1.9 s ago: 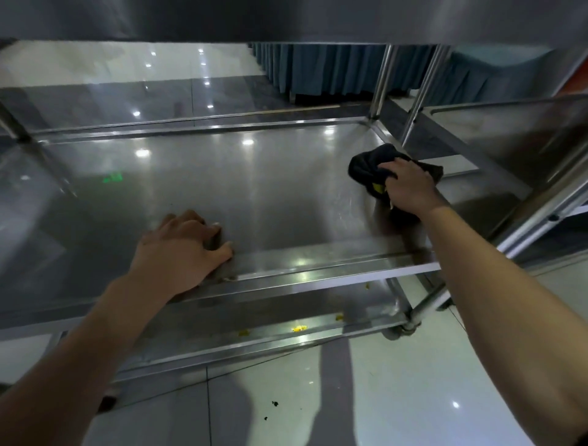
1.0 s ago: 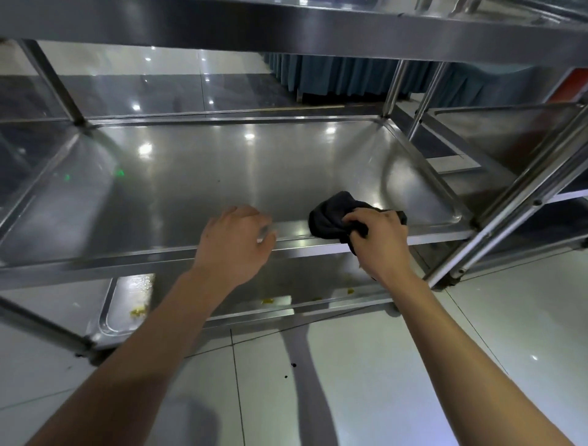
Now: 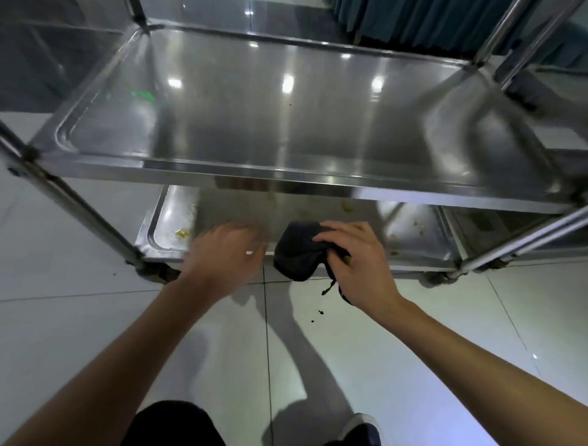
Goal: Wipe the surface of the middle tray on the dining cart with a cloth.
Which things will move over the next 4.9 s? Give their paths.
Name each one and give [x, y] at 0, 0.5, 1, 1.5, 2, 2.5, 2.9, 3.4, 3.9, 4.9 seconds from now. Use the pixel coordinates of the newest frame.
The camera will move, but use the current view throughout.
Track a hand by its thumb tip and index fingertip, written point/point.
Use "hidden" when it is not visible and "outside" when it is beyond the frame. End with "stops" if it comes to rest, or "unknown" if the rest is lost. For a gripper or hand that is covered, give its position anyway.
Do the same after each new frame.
dark cloth with yellow patch: [311, 252] [275, 239] [219, 241] [178, 236] [168, 235] [176, 233] [241, 231] [328, 238] [242, 229] [249, 228]
left hand: [263, 242]/[261, 242] [211, 260]/[216, 252] [163, 268]/[170, 262] [161, 269]/[162, 257] [160, 266]/[163, 261] [164, 257]/[165, 259] [189, 260]/[190, 254] [204, 262]/[207, 253] [185, 256]/[187, 252] [195, 251]/[191, 252]
right hand: [333, 252]/[317, 238] [292, 235]/[278, 220] [236, 236]/[223, 225] [192, 231]/[184, 217] [165, 246]/[156, 231] [176, 245]/[169, 241] [239, 245]/[235, 238] [324, 247]/[324, 236] [236, 241]/[233, 226] [249, 242]/[240, 230]

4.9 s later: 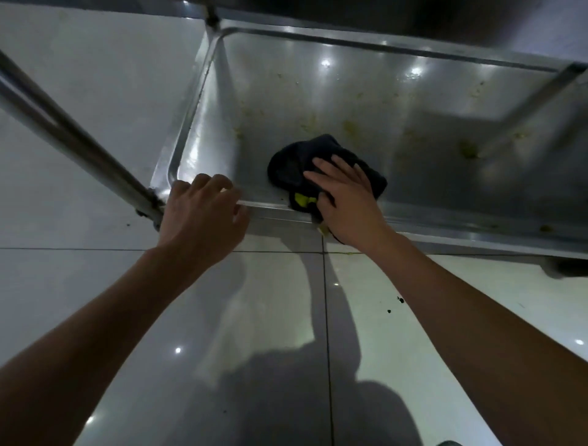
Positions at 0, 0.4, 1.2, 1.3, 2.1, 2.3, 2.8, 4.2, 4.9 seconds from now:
dark cloth with yellow patch: [322, 172] [450, 191] [238, 130] [217, 128] [430, 152] [449, 154] [309, 113] [448, 155] [442, 179]
left hand: [242, 202]/[233, 203] [249, 197]/[243, 202] [223, 191]/[231, 185] [221, 192]/[231, 184] [249, 160]/[245, 173] [248, 160]/[245, 170] [248, 163]/[251, 153] [278, 182]/[278, 168] [407, 217]/[400, 206]
right hand: [322, 194]/[307, 175] [447, 206]/[438, 184] [231, 144]/[217, 130] [214, 142]/[195, 128] [425, 156]/[417, 141] [442, 157]/[435, 142] [299, 117]/[294, 101] [429, 159]/[437, 144] [428, 201]/[426, 179]

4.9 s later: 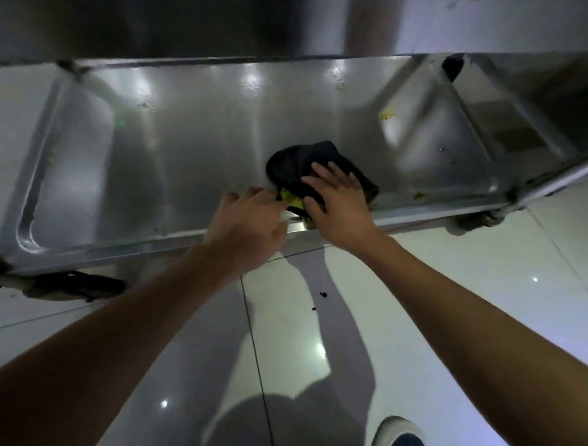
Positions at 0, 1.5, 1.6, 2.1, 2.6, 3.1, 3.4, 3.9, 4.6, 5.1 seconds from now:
dark cloth with yellow patch: [316, 175] [344, 166] [342, 165] [458, 152] [349, 140] [317, 135] [436, 120] [399, 155] [458, 177] [308, 205]
left hand: [282, 220]/[281, 209] [325, 212]/[330, 207] [325, 210]/[331, 206] [337, 207]/[318, 181] [329, 204]/[317, 184] [322, 188]/[317, 188] [332, 189]/[322, 188] [315, 191]/[319, 181] [315, 206]/[316, 183] [273, 212]/[279, 206]
right hand: [308, 198]/[305, 177] [348, 186]/[334, 169] [346, 182]/[332, 168] [455, 161]/[448, 148] [349, 154]/[335, 141] [320, 147]/[305, 138] [431, 128]/[424, 116] [392, 173]/[384, 155] [450, 193]/[445, 177] [296, 238]/[293, 220]

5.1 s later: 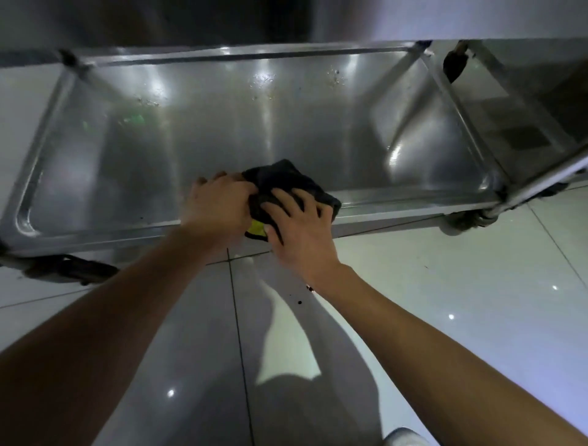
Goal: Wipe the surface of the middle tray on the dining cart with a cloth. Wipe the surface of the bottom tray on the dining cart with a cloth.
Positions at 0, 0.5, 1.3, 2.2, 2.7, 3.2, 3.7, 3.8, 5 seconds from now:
dark cloth with yellow patch: [285, 195] [275, 198] [302, 285] hidden hidden hidden hidden hidden hidden
left hand: [248, 200]/[256, 195] [228, 202]/[235, 194] [185, 298]/[207, 257] unknown
right hand: [271, 227]/[271, 210] [273, 219]/[265, 207] [330, 307]/[314, 250] unknown

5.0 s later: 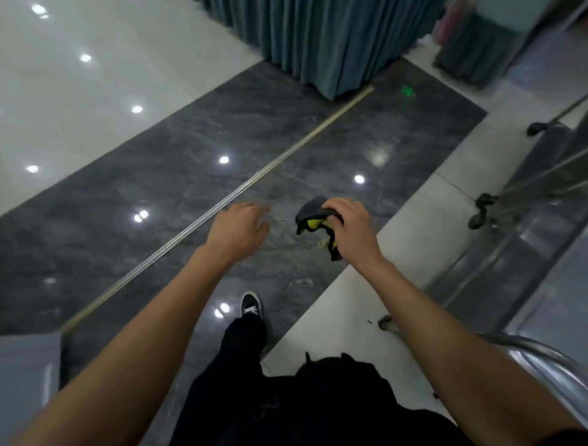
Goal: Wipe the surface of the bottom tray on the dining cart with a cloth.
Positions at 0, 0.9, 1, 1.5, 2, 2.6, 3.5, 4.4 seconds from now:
dark cloth with yellow patch: [318, 222] [475, 171] [485, 173] [500, 159] [494, 163] [481, 194] [479, 256] [484, 255]
left hand: [267, 223]/[269, 209] [437, 136]/[437, 140] [449, 137]/[451, 142] [481, 121]/[472, 129] [492, 129]/[493, 138] [494, 168]/[496, 176] [482, 235]/[486, 241] [481, 230]/[487, 236]
right hand: [334, 217]/[325, 209] [488, 179]/[489, 172] [498, 184]/[499, 175] [507, 168]/[507, 162] [494, 171]/[503, 170] [483, 198]/[489, 200] [480, 259]/[487, 262] [483, 249]/[487, 257]

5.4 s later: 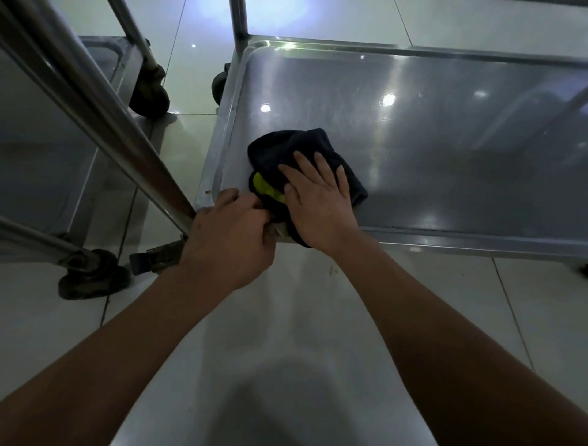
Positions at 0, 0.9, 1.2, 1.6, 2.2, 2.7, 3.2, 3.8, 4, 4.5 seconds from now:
dark cloth with yellow patch: [299, 177] [483, 180] [388, 155] [291, 147] [479, 165] [484, 184] [360, 182] [238, 181] [236, 169] [331, 168]
left hand: [261, 232]/[262, 232] [343, 210]/[349, 188] [276, 197]/[272, 192] [260, 205]/[264, 205] [327, 197]/[323, 188] [323, 206]/[324, 188] [259, 248]/[258, 232] [222, 264]/[227, 245] [224, 262]/[224, 241] [268, 232]/[259, 231]
right hand: [290, 183]/[282, 163] [468, 178]/[468, 159] [371, 158]/[373, 139] [280, 159]/[274, 140] [473, 164]/[464, 149] [471, 182]/[470, 163] [342, 191]/[342, 167] [221, 195]/[201, 179] [220, 177]/[201, 161] [322, 172]/[314, 153]

